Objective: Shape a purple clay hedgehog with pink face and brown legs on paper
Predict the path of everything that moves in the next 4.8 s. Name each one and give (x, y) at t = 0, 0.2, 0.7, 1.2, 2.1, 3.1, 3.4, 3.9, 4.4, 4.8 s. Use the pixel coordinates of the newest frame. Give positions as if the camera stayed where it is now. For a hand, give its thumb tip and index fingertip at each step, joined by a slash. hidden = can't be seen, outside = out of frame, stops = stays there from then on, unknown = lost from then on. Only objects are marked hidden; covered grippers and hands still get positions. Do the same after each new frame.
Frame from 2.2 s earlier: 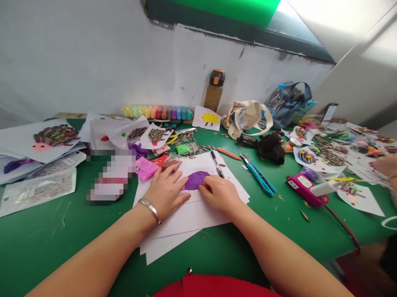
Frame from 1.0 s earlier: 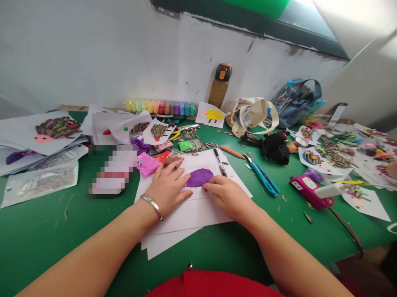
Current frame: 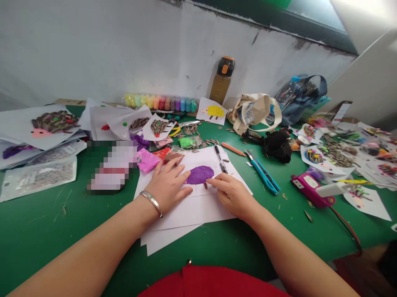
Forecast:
right hand: (218, 188)/(204, 184) (217, 189)/(204, 186) (219, 189)/(203, 186) (219, 189)/(204, 187) (219, 190)/(203, 186) (219, 192)/(203, 189) (216, 192)/(202, 191) (215, 194)/(202, 193) (215, 192)/(201, 188) (215, 191)/(202, 188)

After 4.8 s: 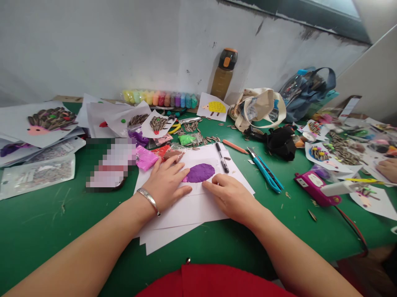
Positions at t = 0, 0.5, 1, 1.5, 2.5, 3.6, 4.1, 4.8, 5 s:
small plastic bag of brown clay: (174, 153) (174, 153) (174, 153) (173, 154) (184, 151) (172, 162) stops
left hand: (190, 187)/(191, 172) (189, 187)/(190, 172) (183, 172)/(187, 168) (181, 170)/(187, 169) (174, 164)/(169, 145) (182, 167)/(181, 153) (179, 167)/(179, 152) (180, 165)/(178, 152) (180, 164)/(178, 149)
right hand: (215, 189)/(202, 187) (218, 188)/(203, 181) (207, 164)/(200, 167) (185, 151)/(183, 154) (195, 151)/(191, 147) (190, 168)/(184, 167) (188, 171)/(177, 164) (180, 170)/(179, 165) (180, 168)/(179, 165)

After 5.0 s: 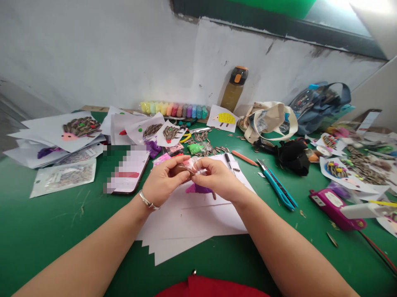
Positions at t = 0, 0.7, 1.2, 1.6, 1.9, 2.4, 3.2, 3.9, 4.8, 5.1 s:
small plastic bag of brown clay: (185, 169) (185, 170) (186, 171) (186, 171) (186, 170) (186, 169) (179, 163) stops
small brown clay leg: hidden hidden hidden hidden hidden (206, 161) (207, 161) hidden (219, 172) (219, 172)
left hand: (193, 173)/(190, 158) (194, 175)/(193, 167) (194, 175)/(193, 168) (193, 175)/(192, 167) (194, 174)/(193, 168) (195, 172)/(192, 164) (187, 164)/(187, 162) (189, 167)/(187, 164) stops
right hand: (193, 177)/(192, 174) (193, 175)/(190, 178) (197, 177)/(196, 175) (195, 178)/(202, 177) (198, 176)/(204, 171) (208, 157)/(212, 157) (211, 158)/(213, 155) (222, 165)/(224, 171) (220, 171)/(219, 165) (220, 170)/(218, 174)

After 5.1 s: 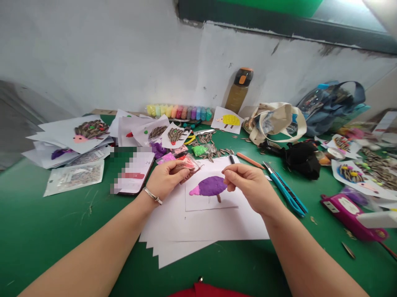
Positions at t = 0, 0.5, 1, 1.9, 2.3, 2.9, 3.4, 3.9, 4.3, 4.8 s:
left hand: (194, 170)/(190, 165) (192, 169)/(191, 166) (190, 170)/(190, 166) (192, 168)/(189, 164) (191, 165)/(190, 164) (193, 168)/(190, 162) (190, 167)/(186, 159) (189, 167)/(182, 152) (186, 168)/(182, 150) (185, 171)/(185, 154)
right hand: (225, 172)/(223, 177) (222, 173)/(222, 181) (222, 171)/(221, 174) (225, 169)/(225, 175) (221, 175)/(220, 178) (220, 175)/(223, 184) (218, 182)/(217, 190) (219, 185)/(214, 190) (214, 193)/(210, 198) (215, 200)/(214, 205)

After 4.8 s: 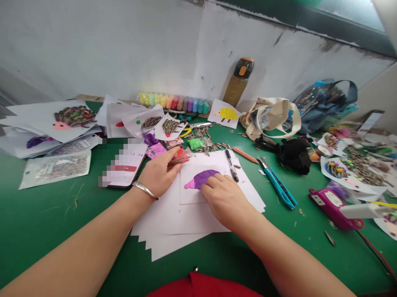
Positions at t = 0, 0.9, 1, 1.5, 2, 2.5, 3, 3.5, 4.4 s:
small plastic bag of brown clay: (179, 157) (181, 159) (181, 158) (179, 154) (176, 146) (175, 153) stops
left hand: (179, 164)/(180, 146) (180, 165)/(183, 156) (179, 164)/(183, 156) (177, 160)/(180, 154) (184, 167)/(188, 161) (200, 194)/(202, 194) (205, 200)/(206, 198) (205, 197)/(205, 198) (203, 197)/(204, 198)
right hand: (210, 193)/(208, 198) (209, 193)/(210, 200) (209, 193)/(212, 200) (213, 196)/(217, 206) (223, 195)/(210, 198) (217, 202)/(206, 202) (221, 201)/(213, 203) (221, 199)/(208, 195) (220, 202)/(208, 199)

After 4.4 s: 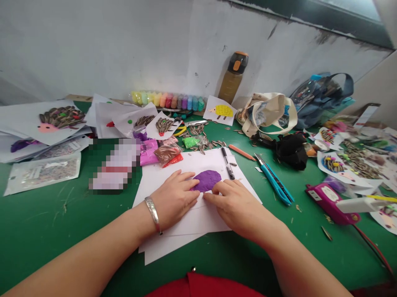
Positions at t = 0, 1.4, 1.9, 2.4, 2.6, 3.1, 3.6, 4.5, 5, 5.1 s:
left hand: (198, 197)/(199, 198) (201, 206)/(206, 198) (202, 208)/(205, 198) (201, 201)/(204, 199) (198, 197)/(200, 196) (195, 196)/(197, 196) (195, 196)/(197, 197) (197, 198)/(201, 196) (196, 198)/(201, 194) (194, 196)/(200, 191)
right hand: (215, 202)/(203, 199) (215, 204)/(209, 205) (217, 201)/(210, 204) (216, 205)/(206, 203) (215, 206)/(206, 205) (215, 202)/(203, 196) (217, 199)/(202, 192) (220, 198)/(207, 193) (225, 198)/(213, 195) (227, 197)/(214, 192)

